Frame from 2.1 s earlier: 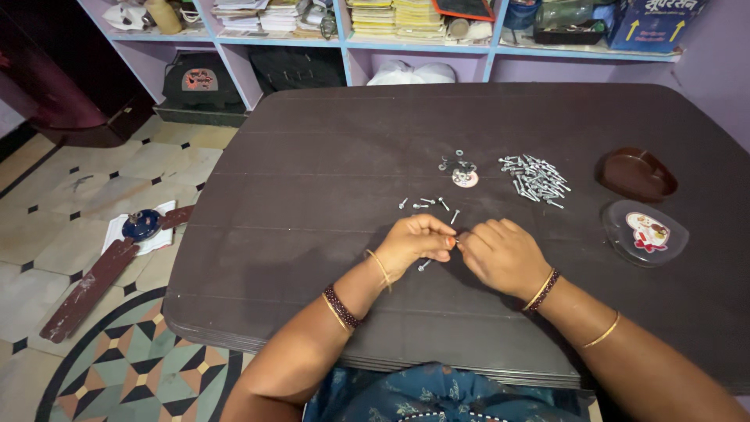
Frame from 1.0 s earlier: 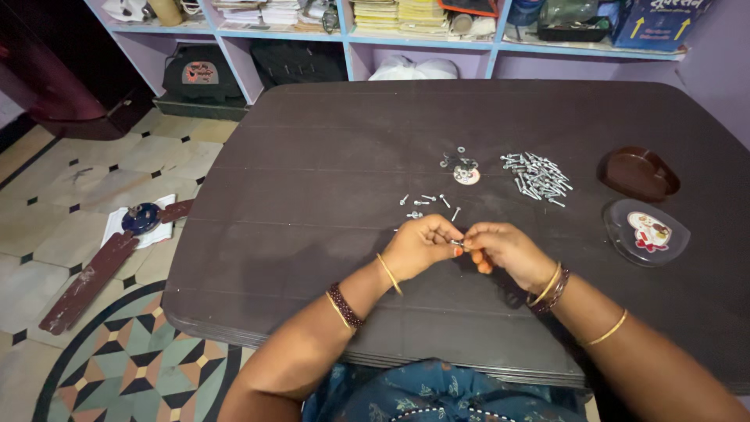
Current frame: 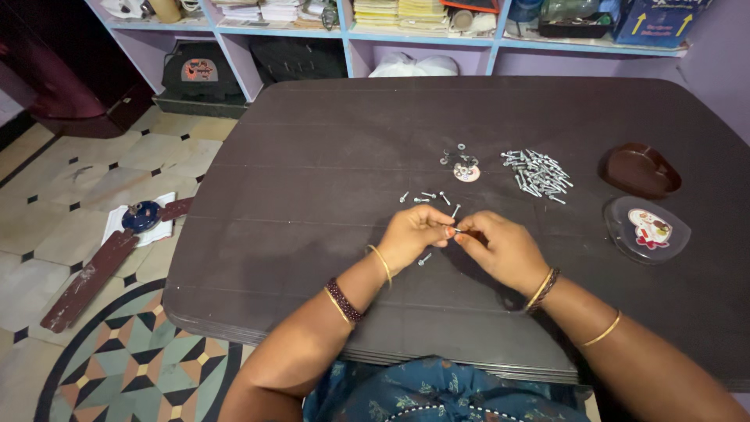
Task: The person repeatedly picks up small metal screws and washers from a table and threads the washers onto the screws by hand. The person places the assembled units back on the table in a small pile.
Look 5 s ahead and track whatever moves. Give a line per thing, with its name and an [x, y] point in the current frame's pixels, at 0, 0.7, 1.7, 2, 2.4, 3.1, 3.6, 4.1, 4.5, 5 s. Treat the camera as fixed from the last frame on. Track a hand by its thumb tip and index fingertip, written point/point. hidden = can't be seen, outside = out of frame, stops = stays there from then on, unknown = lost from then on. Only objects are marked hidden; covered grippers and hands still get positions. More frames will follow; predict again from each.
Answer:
left hand: [450, 230]/[452, 223] [450, 232]/[454, 225] [450, 236]/[455, 227] [450, 233]/[453, 226] [451, 237]/[455, 231] [449, 231]/[449, 216] [445, 224]/[449, 221] [445, 217]/[441, 218] [444, 221]/[441, 217] [448, 229]/[450, 207]
right hand: [463, 239]/[464, 237] [462, 236]/[462, 238] [463, 235]/[461, 241] [460, 235]/[463, 237] [463, 237]/[460, 244] [454, 243]/[461, 234] [470, 235]/[457, 232] [474, 229]/[462, 217] [460, 239]/[457, 230] [454, 243]/[450, 221]

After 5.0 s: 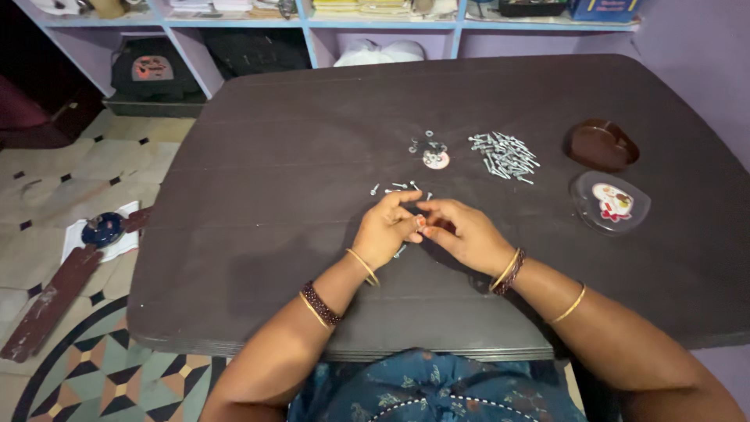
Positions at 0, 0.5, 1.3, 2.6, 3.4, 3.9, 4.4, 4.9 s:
left hand: [418, 219]/[420, 197] [401, 210]/[418, 187] [411, 224]/[413, 212] [419, 220]/[417, 224] [412, 207]/[410, 206] [430, 256]/[447, 247] [417, 243]/[425, 235] [413, 241]/[419, 238]
right hand: [424, 233]/[419, 211] [489, 177]/[487, 166] [432, 233]/[425, 220] [423, 232]/[421, 213] [463, 186]/[469, 171] [454, 184]/[445, 170] [442, 184]/[432, 170] [441, 185]/[433, 173]

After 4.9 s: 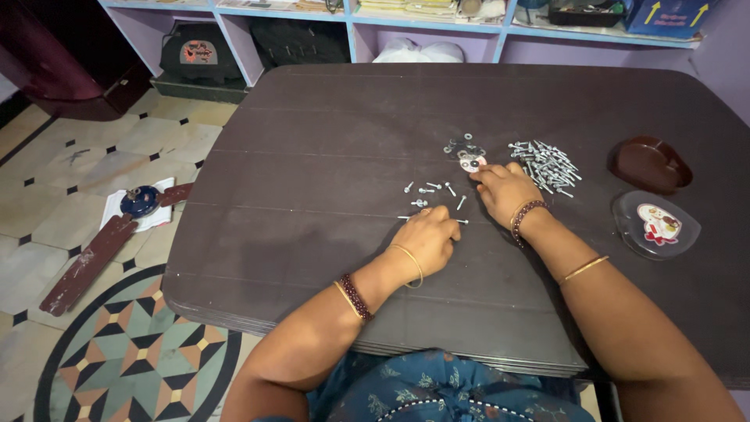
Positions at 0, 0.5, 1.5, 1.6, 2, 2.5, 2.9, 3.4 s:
small silver screw: hidden hidden [443, 207] [444, 207] [457, 195] [485, 162] hidden hidden
left hand: [447, 241]/[453, 238] [445, 240]/[450, 236] [441, 209]/[436, 191] [441, 209]/[438, 193] [437, 206]/[439, 193] [449, 240]/[451, 228] [431, 204]/[434, 199] [424, 198]/[428, 193]
right hand: [480, 187]/[472, 174] [480, 193]/[473, 179] [445, 223]/[444, 202] [447, 221]/[447, 206] [459, 205]/[468, 195] [498, 166]/[493, 166] [501, 171]/[504, 170] [504, 183]/[497, 177]

